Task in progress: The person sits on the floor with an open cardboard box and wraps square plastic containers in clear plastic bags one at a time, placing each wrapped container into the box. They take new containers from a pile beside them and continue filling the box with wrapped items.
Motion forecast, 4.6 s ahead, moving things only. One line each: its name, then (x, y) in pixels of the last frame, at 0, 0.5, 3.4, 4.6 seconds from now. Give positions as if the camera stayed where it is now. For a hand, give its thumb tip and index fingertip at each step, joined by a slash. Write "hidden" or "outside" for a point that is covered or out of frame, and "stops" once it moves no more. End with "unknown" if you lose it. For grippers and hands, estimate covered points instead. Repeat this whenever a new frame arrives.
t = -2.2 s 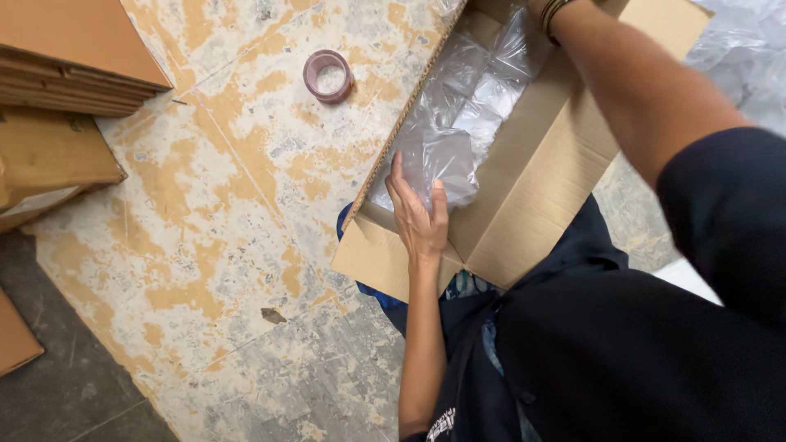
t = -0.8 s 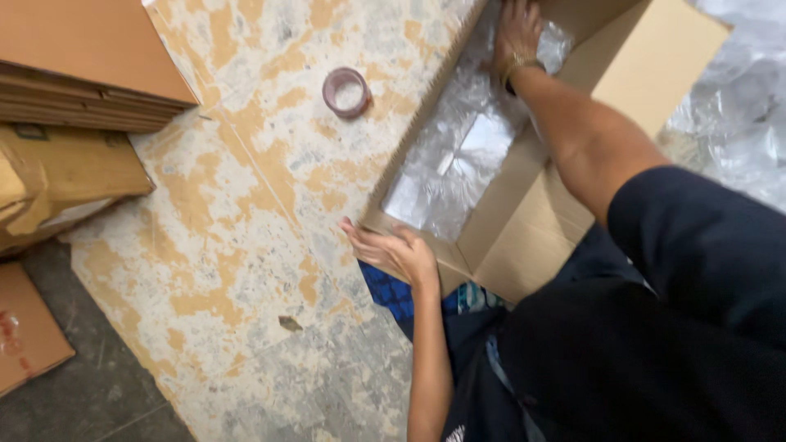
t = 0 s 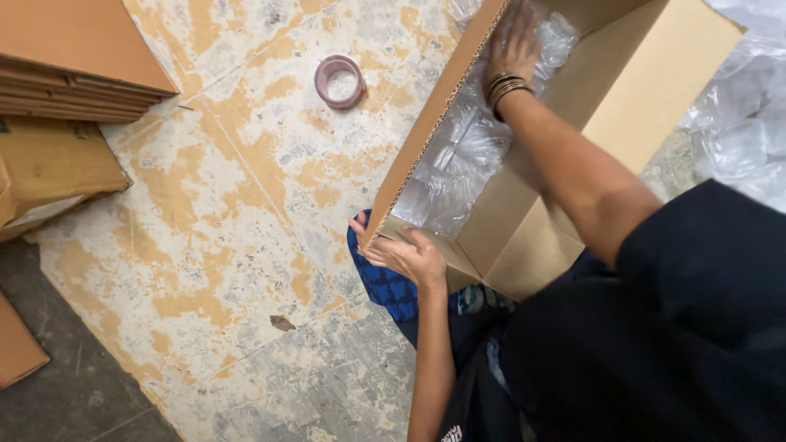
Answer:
open cardboard box: (522, 147) (519, 154) (500, 98) (500, 98)
left hand: (405, 224)/(350, 223) (405, 232)/(359, 222) (575, 187)/(545, 136) (451, 135)/(380, 135)
right hand: (493, 59)/outside (492, 54)/(489, 5) unknown

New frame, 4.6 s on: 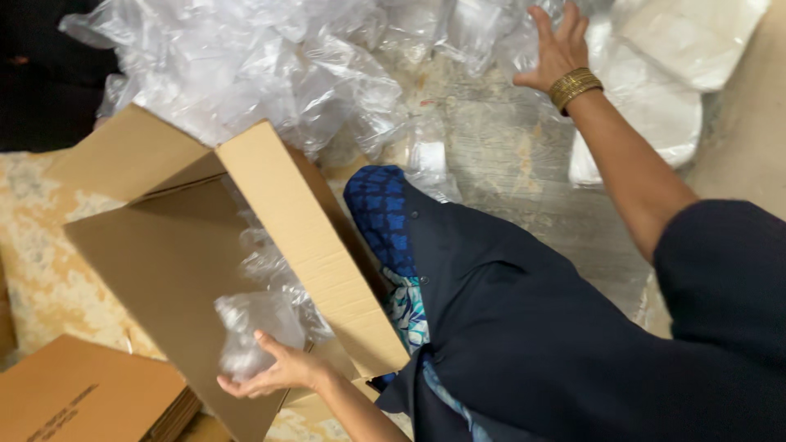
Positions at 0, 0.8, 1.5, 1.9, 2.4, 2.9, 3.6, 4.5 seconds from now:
bagged square plastic container: (534, 43) (368, 302) (266, 237) stops
bagged square plastic container: hidden hidden (516, 27) (328, 253) (293, 288) (286, 292) stops
bagged square plastic container: (427, 157) (427, 157) (427, 157) (427, 157) (433, 139) (343, 319) (348, 330) (349, 355)
left hand: (253, 328)/(216, 384) (344, 326)/(306, 273) (314, 279)/(263, 296) (328, 276)/(278, 288) (297, 309)/(257, 333) (339, 377)/(310, 287) (354, 356)/(294, 324) (350, 379)/(299, 335)
right hand: (509, 82)/outside (480, 69)/(486, 18) (500, 71)/outside (435, 200)/(395, 158) (452, 136)/(429, 120) (397, 351)/(368, 327) (383, 343)/(322, 285) (383, 373)/(307, 339)

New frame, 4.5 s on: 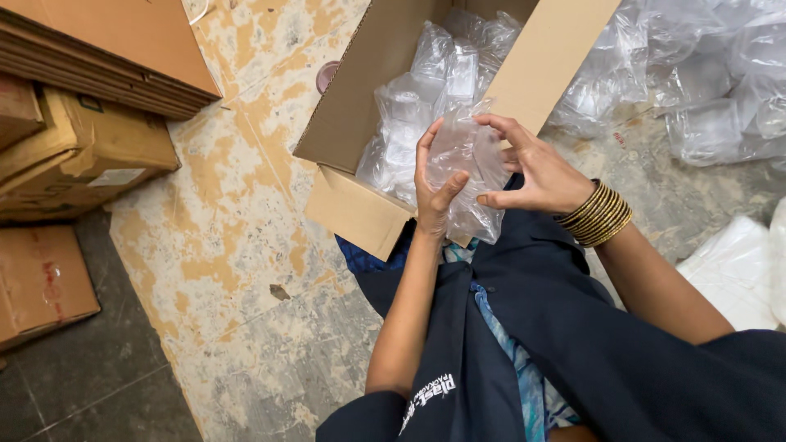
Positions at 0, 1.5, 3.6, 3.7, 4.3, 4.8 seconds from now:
bagged square plastic container: (467, 169) (433, 179) (315, 242) (307, 246) (302, 235) (319, 236)
bagged square plastic container: hidden hidden (413, 104) (416, 108) (413, 128) (427, 125)
left hand: (466, 177)/(440, 122) (418, 174)/(415, 134) (302, 254)/(299, 241) (294, 255)/(294, 241) (290, 250)/(287, 236) (306, 251)/(298, 236)
right hand: (482, 205)/(476, 118) (449, 212)/(446, 129) (407, 124)/(401, 87) (411, 177)/(425, 154) (446, 156)/(425, 114) (447, 141)/(435, 109)

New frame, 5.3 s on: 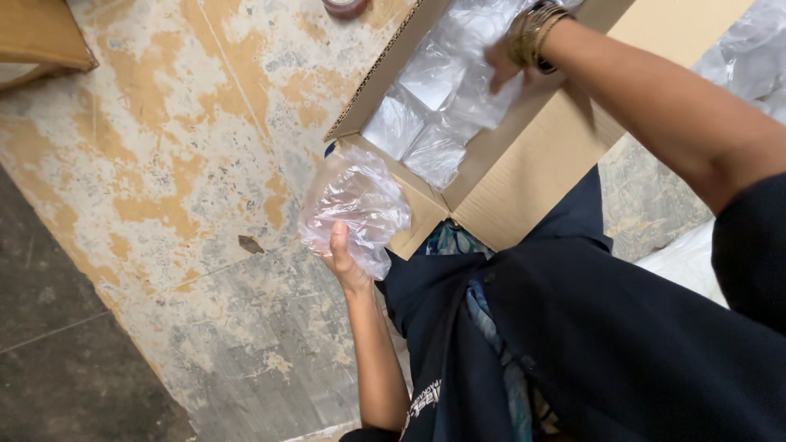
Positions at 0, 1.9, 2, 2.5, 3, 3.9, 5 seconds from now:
bagged square plastic container: (356, 209) (384, 193) (380, 193) (375, 196) (417, 168) (414, 129) (414, 129)
bagged square plastic container: (485, 88) (500, 65) (500, 65) (500, 65) (500, 65) hidden hidden
left hand: (340, 227)/(320, 199) (364, 201)/(357, 177) (361, 200)/(355, 177) (354, 197)/(353, 176) (403, 175)/(376, 147) (421, 153)/(405, 132) (650, 95)/(638, 67)
right hand: (489, 100)/(493, 62) (526, 59)/(524, 4) (524, 66)/(528, 17) unknown

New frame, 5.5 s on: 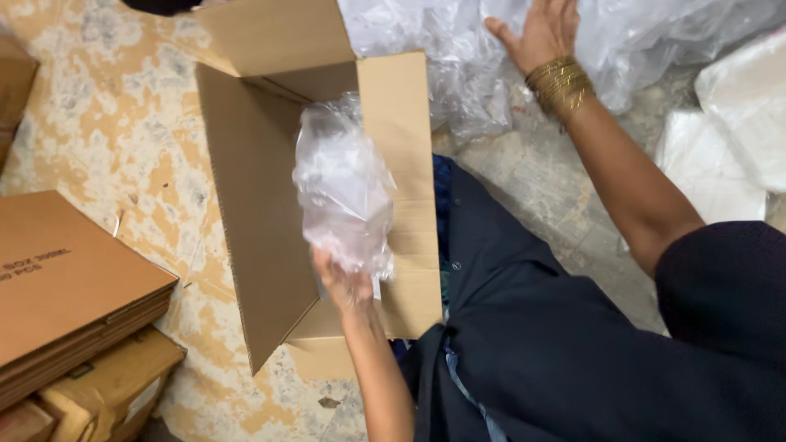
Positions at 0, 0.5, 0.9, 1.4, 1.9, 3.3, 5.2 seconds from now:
bagged square plastic container: (344, 196) (334, 255) (332, 255) (333, 253) (336, 248) (319, 261) hidden
bagged square plastic container: (534, 25) (328, 125) (335, 150) (346, 111) (347, 110) (345, 118) (322, 115)
left hand: (330, 243)/(323, 218) (326, 281)/(310, 280) (326, 276)/(315, 275) (326, 277)/(320, 273) (328, 272)/(319, 268) (335, 267)/(316, 264) (327, 232)/(289, 241)
right hand: (484, 39)/outside (355, 116)/(352, 106) (346, 186)/(306, 131) (341, 122)/(289, 89) (377, 152)/(320, 110) (317, 141)/(283, 101) (524, 102)/(572, 11)

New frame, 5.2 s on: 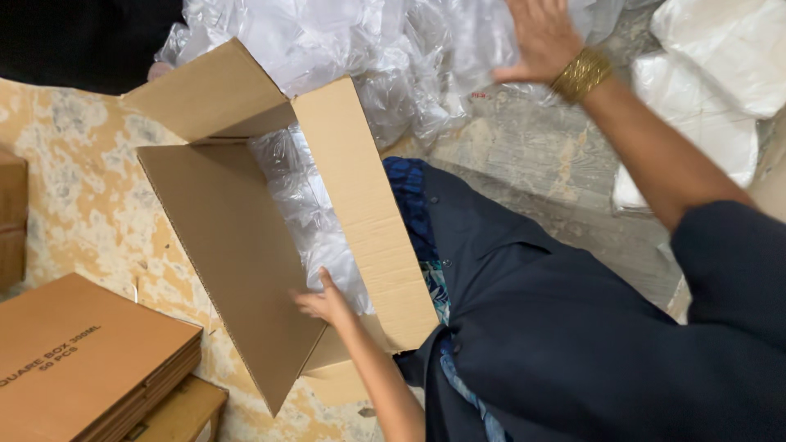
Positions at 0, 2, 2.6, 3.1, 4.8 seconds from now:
bagged square plastic container: (522, 49) (286, 241) hidden hidden hidden
bagged square plastic container: hidden (276, 305) (321, 289) (321, 289) hidden
bagged square plastic container: hidden (383, 142) (413, 123) (261, 247) (330, 255)
left hand: (314, 265)/(280, 281) (295, 327)/(290, 284) (388, 219)/(338, 203) (276, 248)/(248, 277) (207, 410)/(199, 425)
right hand: (471, 94)/outside (356, 203)/(342, 200) (410, 164)/(429, 89) unknown

